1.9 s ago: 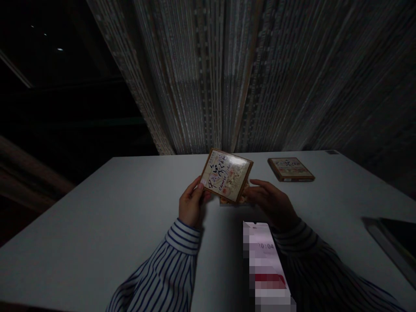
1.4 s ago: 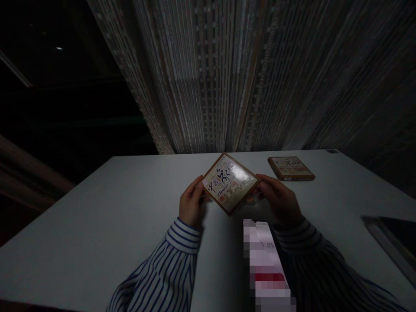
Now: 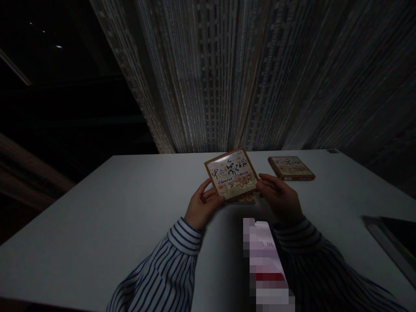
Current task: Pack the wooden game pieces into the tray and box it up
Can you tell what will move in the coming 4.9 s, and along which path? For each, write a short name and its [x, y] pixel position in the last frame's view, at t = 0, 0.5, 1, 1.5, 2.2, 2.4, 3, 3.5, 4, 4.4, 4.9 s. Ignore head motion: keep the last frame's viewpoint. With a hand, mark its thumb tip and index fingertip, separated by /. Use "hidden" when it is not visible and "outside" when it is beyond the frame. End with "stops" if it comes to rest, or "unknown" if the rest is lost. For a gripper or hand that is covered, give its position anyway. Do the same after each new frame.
Chinese chess box with printed lid: [232, 175] [230, 175] [236, 180] [236, 177] [235, 175] [236, 176] [239, 178] [237, 182] [236, 184] stops
left hand: [224, 198]/[213, 179] [219, 193]/[210, 177] [219, 192]/[214, 178] [223, 195]/[215, 179] [221, 195]/[214, 177] [223, 196]/[216, 178] [222, 195]/[220, 180] [223, 197]/[218, 182] [225, 201]/[221, 185] [226, 202]/[223, 185] [224, 202]/[224, 186]
right hand: [256, 185]/[257, 178] [252, 190]/[253, 177] [252, 190]/[257, 170] [254, 189]/[255, 171] [251, 198]/[252, 171] [254, 200]/[253, 177] [257, 197]/[252, 179] [254, 199]/[248, 184] [254, 201]/[246, 188] [254, 202]/[246, 190] [254, 203]/[246, 191]

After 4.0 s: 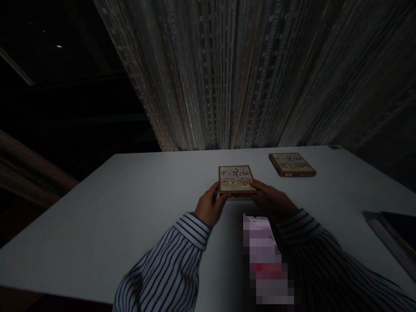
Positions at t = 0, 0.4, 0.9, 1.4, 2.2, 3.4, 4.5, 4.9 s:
left hand: [226, 196]/[221, 181] [226, 197]/[224, 181] [225, 197]/[225, 183] [225, 198]/[223, 184] [224, 200]/[224, 186] [223, 195]/[224, 188] stops
right hand: [254, 196]/[247, 183] [254, 198]/[247, 186] [254, 199]/[246, 187] [254, 199]/[246, 189] [253, 199]/[247, 190] [254, 198]/[247, 191] stops

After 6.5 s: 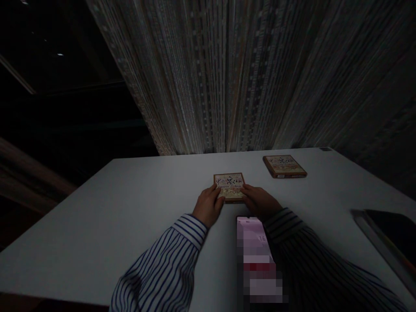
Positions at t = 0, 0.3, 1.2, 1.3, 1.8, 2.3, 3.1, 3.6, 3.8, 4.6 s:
left hand: [223, 198]/[221, 189] [226, 192]/[223, 185] [230, 188]/[226, 177] [230, 188]/[227, 178] [229, 183]/[225, 174] [227, 182]/[224, 174] [218, 186]/[215, 181] stops
right hand: [244, 198]/[237, 191] [244, 198]/[238, 191] [234, 184]/[230, 176] [233, 184]/[230, 176] [233, 185]/[231, 175] [241, 187]/[239, 179] [244, 187]/[242, 183] stops

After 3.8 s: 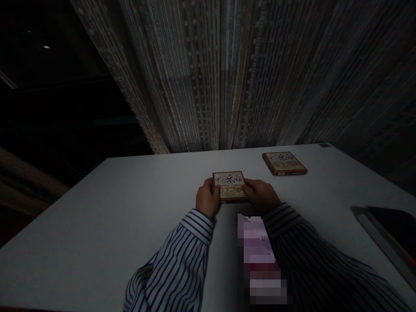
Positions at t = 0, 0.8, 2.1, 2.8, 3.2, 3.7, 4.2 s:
left hand: [218, 185]/[215, 179] [216, 186]/[211, 179] [218, 186]/[214, 180] [218, 186]/[212, 179] [220, 186]/[216, 178] [219, 186]/[224, 183] [223, 187]/[226, 186]
right hand: [243, 186]/[241, 181] [244, 186]/[241, 181] [245, 210]/[242, 179] [247, 189]/[245, 180] [248, 185]/[246, 181] [248, 186]/[248, 181] [251, 182]/[249, 181]

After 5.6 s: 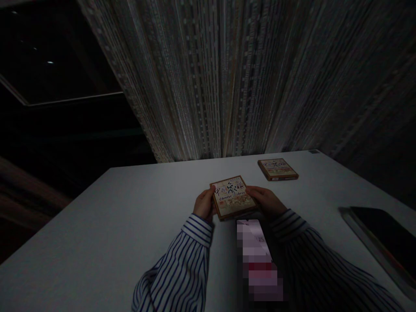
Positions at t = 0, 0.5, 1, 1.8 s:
Chinese chess box with printed lid: [233, 197] [234, 197] [253, 195] [286, 197]
left hand: [215, 186]/[218, 190] [215, 185]/[221, 189] [242, 198]/[244, 194] [273, 197]/[265, 193]
right hand: [245, 191]/[241, 190] [251, 198]/[250, 195] [273, 198]/[270, 195] [308, 202]/[305, 200]

